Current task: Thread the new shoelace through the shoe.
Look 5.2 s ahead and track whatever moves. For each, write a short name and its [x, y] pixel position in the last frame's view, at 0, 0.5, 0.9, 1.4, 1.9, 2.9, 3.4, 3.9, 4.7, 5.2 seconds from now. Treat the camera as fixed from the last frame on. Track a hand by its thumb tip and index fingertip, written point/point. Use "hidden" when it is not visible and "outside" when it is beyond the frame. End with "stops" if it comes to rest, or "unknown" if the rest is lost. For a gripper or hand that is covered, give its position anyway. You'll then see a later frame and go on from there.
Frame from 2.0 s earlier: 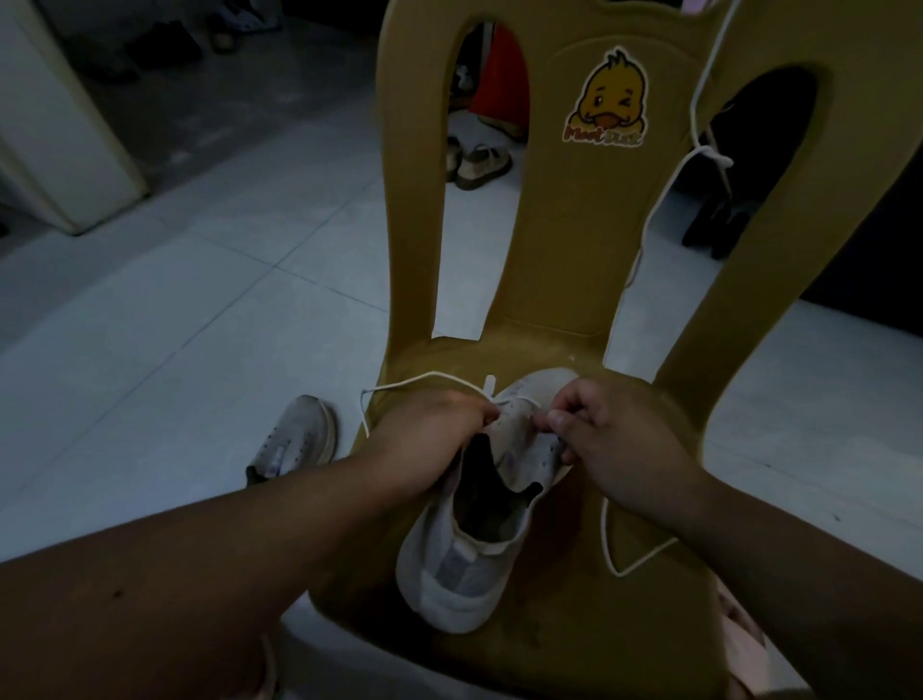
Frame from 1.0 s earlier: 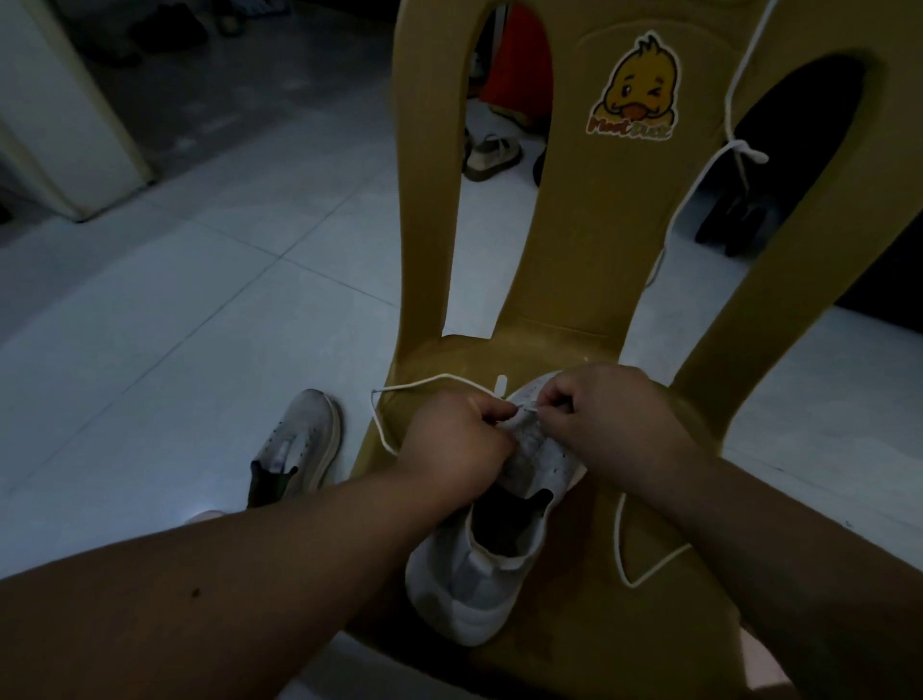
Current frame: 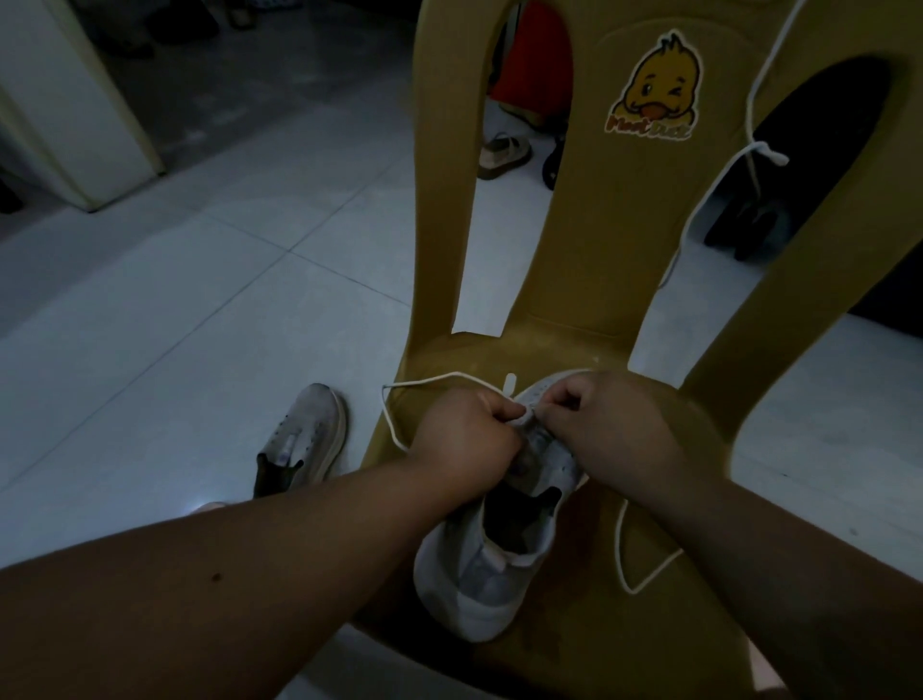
white shoelace: [526, 407] [529, 410] [527, 408] [525, 406] [525, 404] [503, 382] [513, 395] [488, 371] [520, 407] [460, 390]
left hand: [514, 425]/[525, 399] [516, 424]/[530, 404] [518, 416]/[531, 405] [513, 401]/[528, 408] [535, 413]/[524, 429] [513, 375]/[503, 388] [517, 396]/[523, 412] [396, 265]/[407, 268] [494, 371]/[490, 394] [485, 256]/[500, 274]
right hand: [534, 397]/[531, 411] [540, 397]/[532, 402] [534, 394]/[517, 388] [539, 391]/[518, 379] [534, 394]/[521, 380] [510, 396]/[506, 403] [513, 407]/[507, 404] [497, 429]/[509, 414] [509, 458]/[529, 388] [509, 380]/[506, 396]

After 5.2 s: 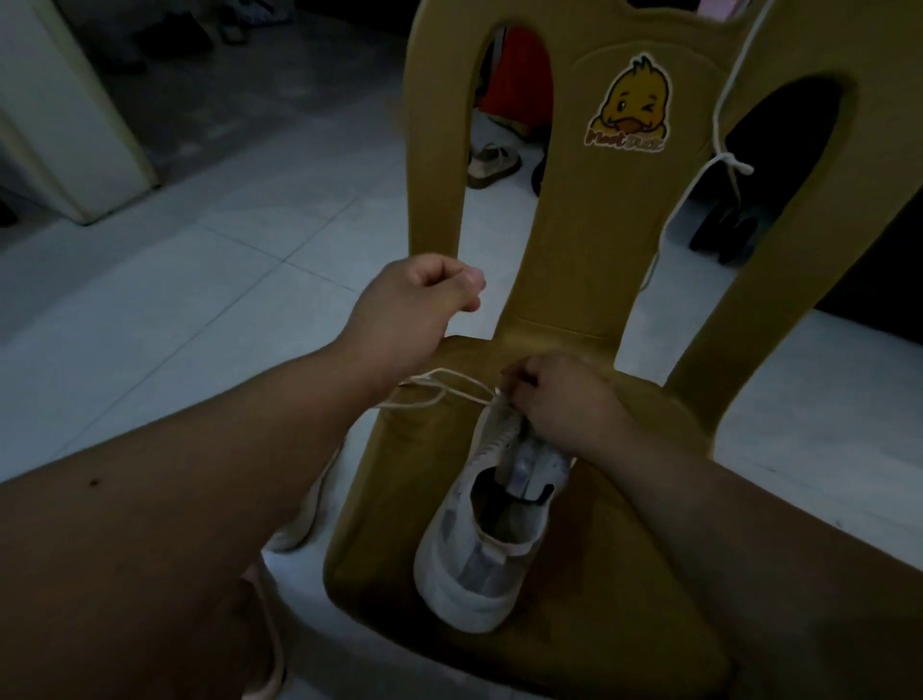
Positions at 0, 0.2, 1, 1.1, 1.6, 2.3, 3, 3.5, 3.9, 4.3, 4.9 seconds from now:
white-grey sneaker: [502, 497] [493, 495] [503, 484] [503, 484] [503, 484] [545, 489] [550, 480] [554, 481] stops
white shoelace: [454, 387] [428, 381] [525, 369] [547, 337] [530, 355] [520, 370] [526, 388] [503, 408] [564, 403] [576, 401] [578, 403]
left hand: [476, 261]/[491, 277] [440, 247]/[458, 264] [531, 254]/[562, 316] [541, 250]/[575, 283] [457, 169]/[488, 165] [488, 167]/[511, 148] [535, 309]/[540, 308] [546, 315]/[545, 316] [555, 394]/[570, 385] [568, 394]/[575, 394] [565, 393]/[573, 392]
right hand: [502, 379]/[499, 395] [476, 397]/[489, 399] [561, 295]/[539, 321] [546, 336]/[539, 363] [604, 420]/[596, 440] [556, 462]/[581, 473] [566, 413]/[575, 409] [543, 388]/[526, 362] [570, 415]/[583, 437] [578, 416]/[581, 427] [576, 415]/[582, 422]

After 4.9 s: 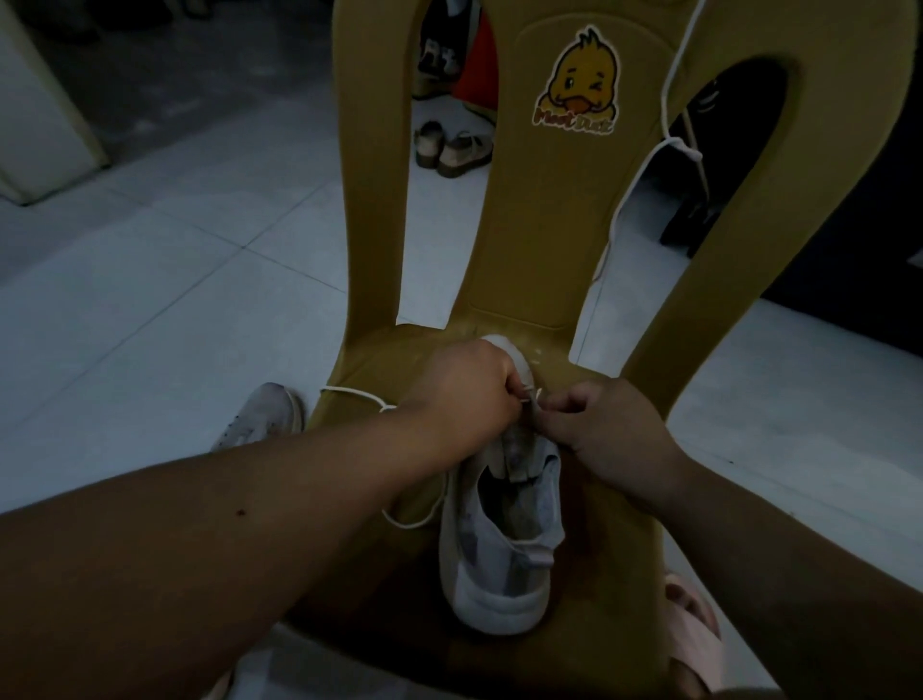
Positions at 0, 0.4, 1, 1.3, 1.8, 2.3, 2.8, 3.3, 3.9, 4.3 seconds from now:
white-grey sneaker: [503, 479] [502, 482] [501, 482] [500, 482] [500, 488] [494, 490] stops
white shoelace: [529, 397] [532, 398] [532, 396] [536, 392] [556, 394] [569, 401] [552, 402] [616, 381] [574, 404] [510, 404]
left hand: [515, 387]/[525, 386] [527, 388]/[538, 388] [525, 392]/[534, 390] [529, 388]/[534, 383] [563, 403]/[555, 390] [547, 438]/[551, 391] [548, 450]/[546, 386] [549, 450]/[547, 387] [501, 432]/[504, 370] [511, 453]/[469, 449]
right hand: [526, 409]/[531, 418] [527, 411]/[531, 424] [525, 409]/[528, 421] [542, 397]/[530, 412] [604, 346]/[584, 355] [630, 332]/[625, 348] [575, 375]/[588, 401] [811, 296]/[826, 311] [739, 289]/[706, 307] [533, 374]/[522, 363]

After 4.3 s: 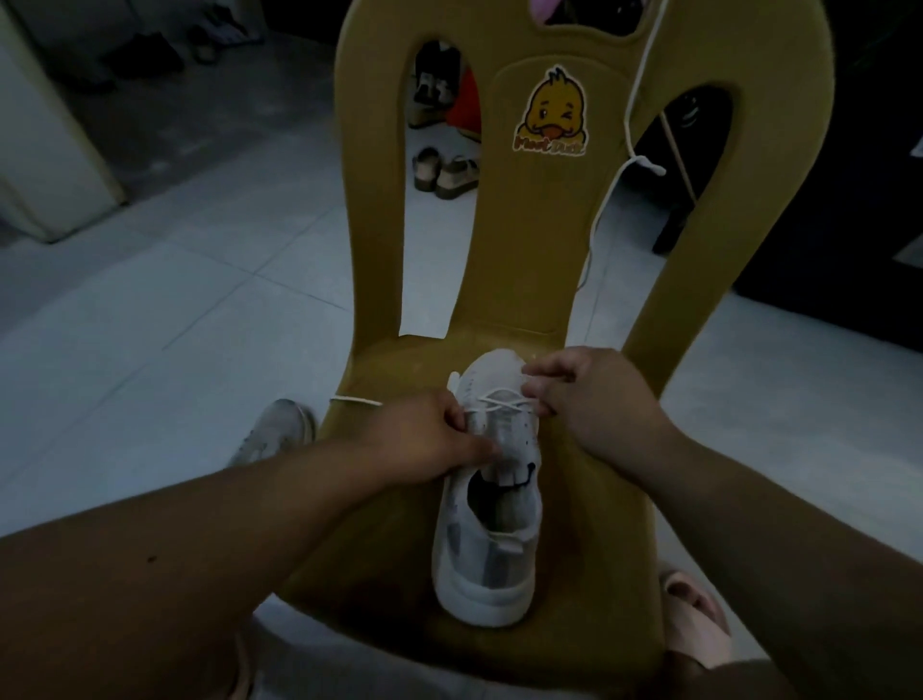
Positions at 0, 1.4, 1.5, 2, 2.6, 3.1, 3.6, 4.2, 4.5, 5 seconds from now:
white shoelace: [505, 401] [504, 406] [504, 406] [502, 406] [502, 405] [482, 407] [479, 416] stops
left hand: [507, 446]/[469, 445] [486, 391]/[492, 392] [480, 391]/[488, 393] [488, 402]/[475, 407] [512, 444]/[480, 433] [470, 440]/[472, 435] [471, 425]/[474, 432] [483, 428]/[480, 419] [476, 430]/[478, 427] [463, 437]/[475, 431]
right hand: [524, 373]/[514, 363] [508, 390]/[513, 396] [509, 392]/[507, 389] [515, 412]/[520, 408] [530, 387]/[512, 389] [495, 421]/[477, 423] [492, 429]/[475, 432] [495, 420]/[493, 423] [492, 423]/[495, 426] [489, 432]/[492, 434]

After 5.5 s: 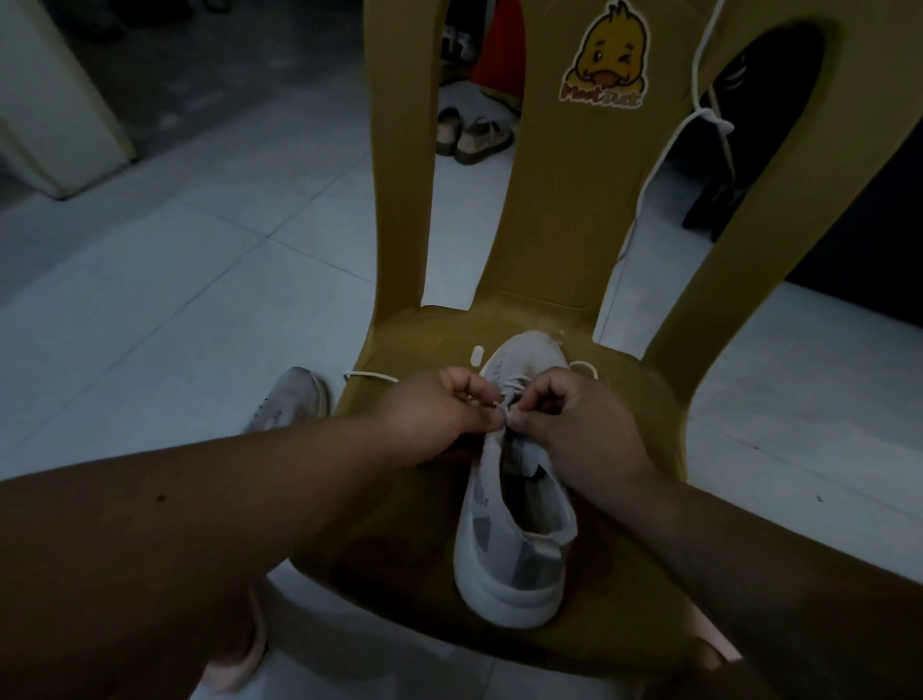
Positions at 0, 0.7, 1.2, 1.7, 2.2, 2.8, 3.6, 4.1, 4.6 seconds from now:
white shoelace: [508, 397] [468, 383] [516, 403] [480, 395] [481, 425] [481, 397] [470, 329] [470, 397] [516, 390]
left hand: [503, 413]/[502, 401] [227, 160]/[224, 169] [512, 408]/[489, 421] [364, 326]/[347, 360] [394, 456]/[356, 471] [476, 362]/[466, 385] [268, 139]/[272, 178] [485, 344]/[474, 366] [454, 235]/[460, 246]
right hand: [503, 410]/[514, 411] [506, 431]/[520, 369] [502, 451]/[555, 346] [516, 446]/[561, 352] [513, 442]/[538, 364] [481, 392]/[477, 366] [505, 362]/[502, 389] [435, 356]/[425, 318] [505, 327]/[499, 352]

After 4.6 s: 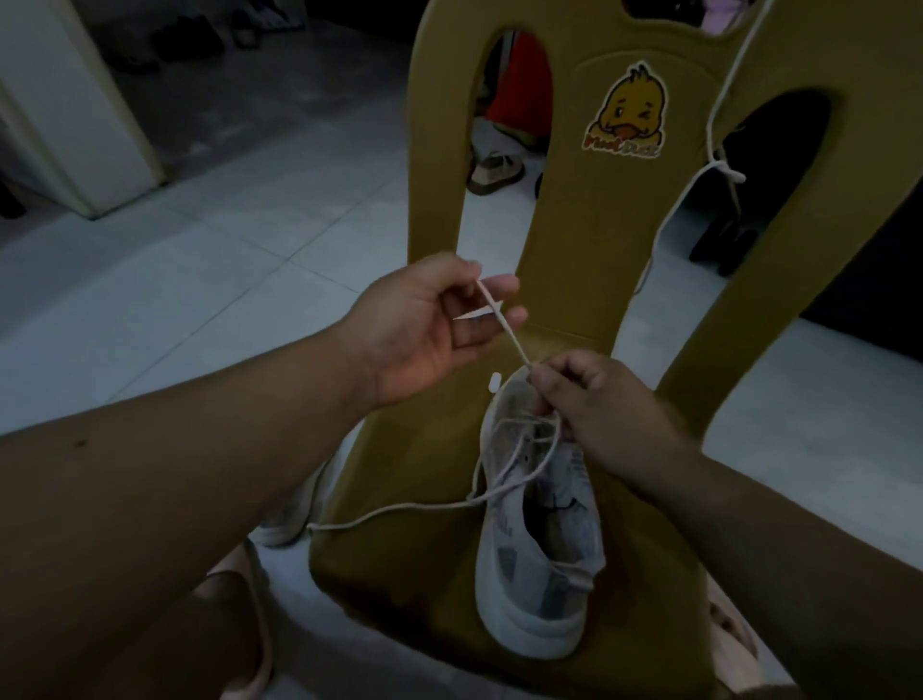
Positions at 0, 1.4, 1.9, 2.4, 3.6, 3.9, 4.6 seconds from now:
white shoelace: [541, 419] [562, 436] [565, 434] [568, 434] [574, 437] [575, 438] [577, 447]
left hand: [486, 272]/[493, 282] [556, 442]/[560, 449] [558, 441]/[554, 451] [560, 435]/[550, 457] [574, 438]/[561, 455] [572, 443]/[566, 455] [578, 445]/[571, 454]
right hand: [529, 358]/[523, 381] [581, 469]/[564, 458] [580, 468]/[561, 460] [581, 468]/[560, 458] [581, 468]/[565, 456] [581, 459]/[570, 453] [574, 455]/[566, 449]

